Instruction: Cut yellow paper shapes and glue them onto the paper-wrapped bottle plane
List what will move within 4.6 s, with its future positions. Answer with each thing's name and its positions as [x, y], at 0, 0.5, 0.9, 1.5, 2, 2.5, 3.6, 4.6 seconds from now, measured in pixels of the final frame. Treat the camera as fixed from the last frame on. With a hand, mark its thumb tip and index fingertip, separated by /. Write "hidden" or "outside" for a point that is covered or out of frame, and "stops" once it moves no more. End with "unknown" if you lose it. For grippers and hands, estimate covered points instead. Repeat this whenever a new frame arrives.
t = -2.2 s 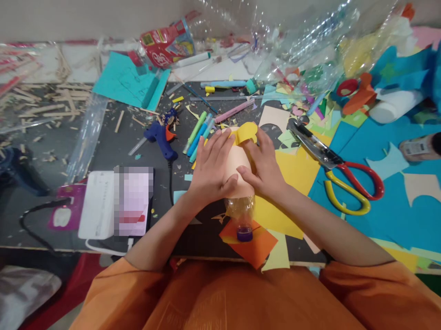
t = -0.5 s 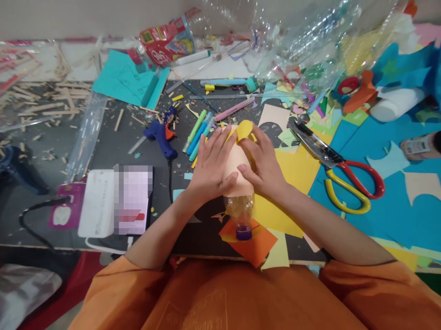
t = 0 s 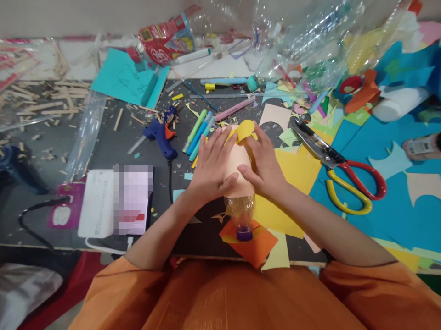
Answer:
left hand: [241, 177]/[239, 134] [237, 173]/[228, 133] [235, 169]/[226, 132] [238, 168]/[232, 131] [236, 165]/[235, 136] [235, 165]/[234, 132] [238, 165]/[234, 133] [237, 166]/[236, 144]
right hand: [238, 169]/[234, 137] [240, 165]/[243, 127] [239, 165]/[246, 127] [236, 165]/[231, 134] [236, 166]/[234, 141] [235, 166]/[234, 139] [235, 166]/[232, 138] [237, 165]/[230, 144]

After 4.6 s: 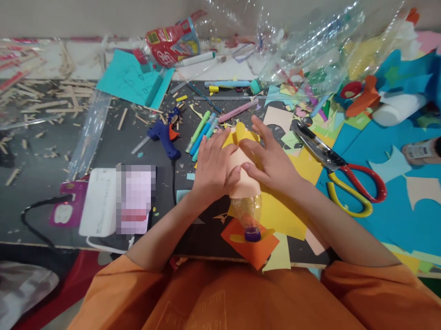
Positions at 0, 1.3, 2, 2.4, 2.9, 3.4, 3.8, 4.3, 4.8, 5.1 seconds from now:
paper-wrapped plastic bottle plane with yellow tail: [243, 179] [243, 177] [244, 177] [254, 149] [254, 146] [237, 125] [264, 137] [305, 144] [264, 168] [249, 181]
left hand: [241, 167]/[239, 145] [242, 167]/[237, 136] [229, 165]/[228, 160] [243, 172]/[241, 148] [253, 185]/[242, 139] [238, 162]/[220, 129] [249, 181]/[245, 142] [250, 175]/[239, 150] [237, 172]/[234, 150] [253, 190]/[245, 144]
right hand: [240, 166]/[234, 145] [237, 165]/[235, 138] [256, 188]/[261, 184] [258, 168]/[264, 142] [268, 168]/[266, 142] [263, 171]/[257, 157] [270, 174]/[265, 148] [278, 163]/[270, 156] [273, 161]/[263, 156] [253, 177]/[250, 157]

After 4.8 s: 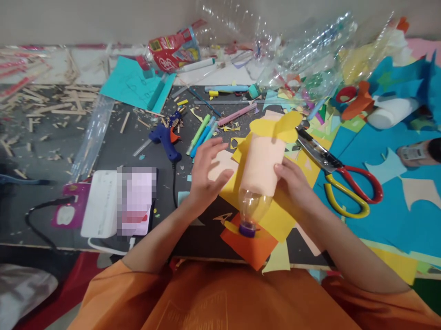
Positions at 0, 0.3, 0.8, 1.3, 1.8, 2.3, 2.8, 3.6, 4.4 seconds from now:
paper-wrapped plastic bottle plane with yellow tail: [262, 170] [247, 182] [250, 185] [252, 187] [252, 186] [252, 186] [252, 186] [252, 185] [261, 157]
left hand: [235, 174]/[233, 152] [251, 192]/[244, 146] [252, 184]/[248, 145] [256, 187]/[250, 145] [258, 187]/[247, 141] [260, 190]/[244, 140] [264, 193]/[241, 140] [258, 191]/[248, 148] [244, 180]/[249, 158]
right hand: [271, 163]/[262, 158] [251, 178]/[249, 159] [249, 178]/[249, 144] [251, 175]/[243, 149] [252, 171]/[241, 140] [252, 170]/[243, 147] [253, 173]/[244, 154] [271, 158]/[269, 166] [260, 167]/[273, 146]

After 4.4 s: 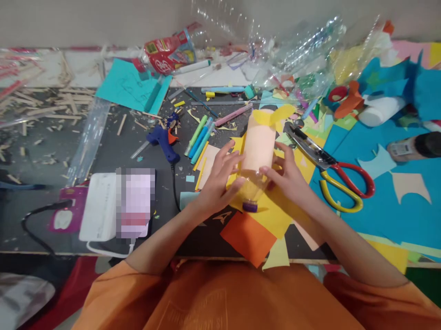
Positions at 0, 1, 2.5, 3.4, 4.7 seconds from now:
paper-wrapped plastic bottle plane with yellow tail: [258, 156] [254, 138] [258, 152] stops
rounded peach paper wing with yellow edge strip: [207, 166] [219, 170] [293, 163] [312, 153] [292, 145]
blue hot glue gun with orange trigger: [161, 138] [161, 138] [161, 138] [161, 108] [216, 163]
left hand: [242, 179]/[247, 157] [198, 172]/[198, 173] [237, 179]/[253, 175] [170, 137]/[149, 125] [224, 170]/[225, 187]
right hand: [257, 166]/[270, 146] [250, 149]/[263, 131] [269, 169]/[278, 190] [287, 155]/[283, 170] [280, 155]/[267, 168]

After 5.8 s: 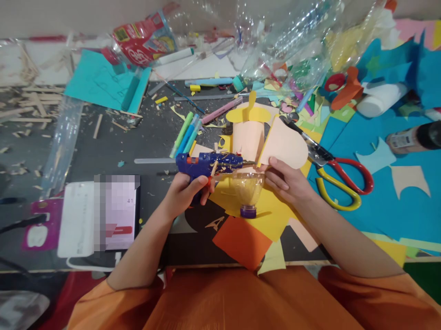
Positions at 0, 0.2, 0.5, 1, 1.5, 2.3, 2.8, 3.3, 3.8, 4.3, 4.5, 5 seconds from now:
rounded peach paper wing with yellow edge strip: [283, 146] [283, 146] [284, 146] [283, 148] [281, 149] [278, 151] [277, 152] [276, 153] [275, 154] stops
blue hot glue gun with orange trigger: [202, 167] [202, 167] [202, 167] [202, 167] [201, 166] [197, 164] [196, 163] [194, 162] [193, 162] [191, 160] stops
left hand: [213, 176]/[210, 192] [213, 176]/[209, 192] [211, 177]/[208, 192] [211, 177]/[207, 192] [208, 174]/[205, 194] [204, 173]/[201, 194] [203, 173]/[200, 192] [202, 173]/[199, 190] [202, 173]/[197, 188] [201, 172]/[194, 188] stops
right hand: [270, 156]/[259, 172] [269, 157]/[259, 173] [268, 157]/[259, 173] [268, 159]/[260, 176] [266, 161]/[258, 178] [264, 165]/[259, 182] [262, 166]/[259, 184] [261, 169]/[259, 185] [260, 169]/[259, 186] [261, 171]/[259, 188] stops

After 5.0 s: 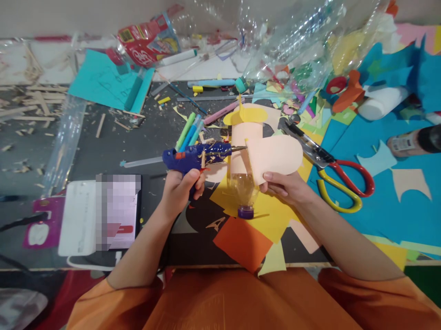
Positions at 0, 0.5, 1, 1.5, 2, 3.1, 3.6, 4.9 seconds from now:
paper-wrapped plastic bottle plane with yellow tail: [243, 156] [243, 156] [243, 156] [243, 156] [243, 156] [228, 161] [230, 163] [227, 163]
rounded peach paper wing with yellow edge strip: [274, 157] [273, 157] [273, 158] [274, 161] [284, 156] [269, 148] [279, 148] [275, 147]
blue hot glue gun with orange trigger: [191, 159] [189, 158] [188, 158] [187, 158] [142, 136] [146, 138] stops
left hand: [201, 170]/[194, 187] [200, 169]/[193, 184] [201, 168]/[193, 184] [202, 166]/[194, 182] [154, 150]/[147, 145] [228, 175]/[218, 149] [228, 179]/[222, 149] [225, 174]/[219, 148]
right hand: [263, 173]/[261, 191] [262, 175]/[261, 192] [263, 176]/[263, 192] [262, 181]/[264, 196] [271, 177]/[272, 191] [255, 161]/[264, 173] [258, 163]/[254, 163] [257, 162]/[257, 166]

